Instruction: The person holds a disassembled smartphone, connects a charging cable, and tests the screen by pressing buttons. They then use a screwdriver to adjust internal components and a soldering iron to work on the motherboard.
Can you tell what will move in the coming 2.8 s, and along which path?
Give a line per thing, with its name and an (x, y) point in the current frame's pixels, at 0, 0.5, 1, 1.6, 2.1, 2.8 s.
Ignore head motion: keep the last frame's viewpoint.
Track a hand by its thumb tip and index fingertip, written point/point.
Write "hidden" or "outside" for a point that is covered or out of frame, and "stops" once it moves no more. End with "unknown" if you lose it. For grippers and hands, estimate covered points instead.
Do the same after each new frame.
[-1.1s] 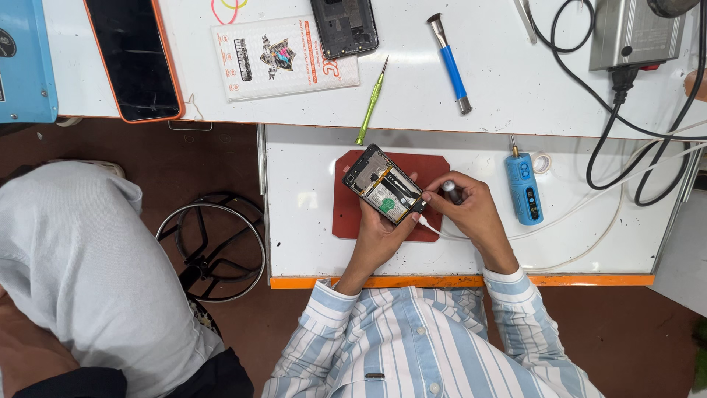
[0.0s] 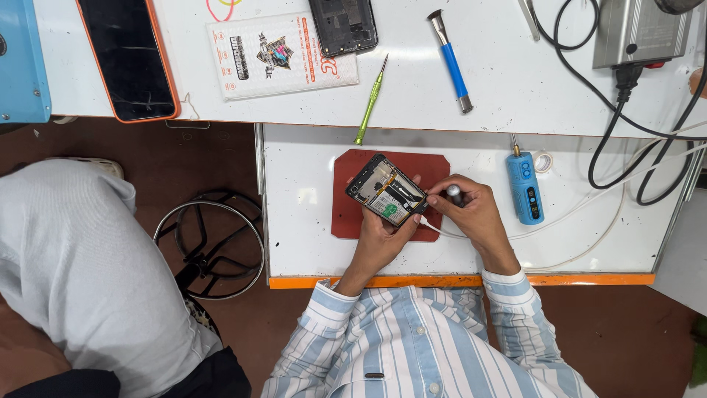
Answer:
gray precision screwdriver: (455, 195) (454, 194) (454, 195) (462, 181) (479, 179) (455, 185)
left hand: (417, 215)/(394, 183) (416, 216)/(395, 186) (416, 216)/(389, 176) (414, 216)/(382, 170) stops
right hand: (428, 201)/(428, 194) (428, 200)/(428, 195) (427, 198)/(428, 194) (448, 189)/(443, 170) (471, 181)/(497, 163) (451, 189)/(478, 173)

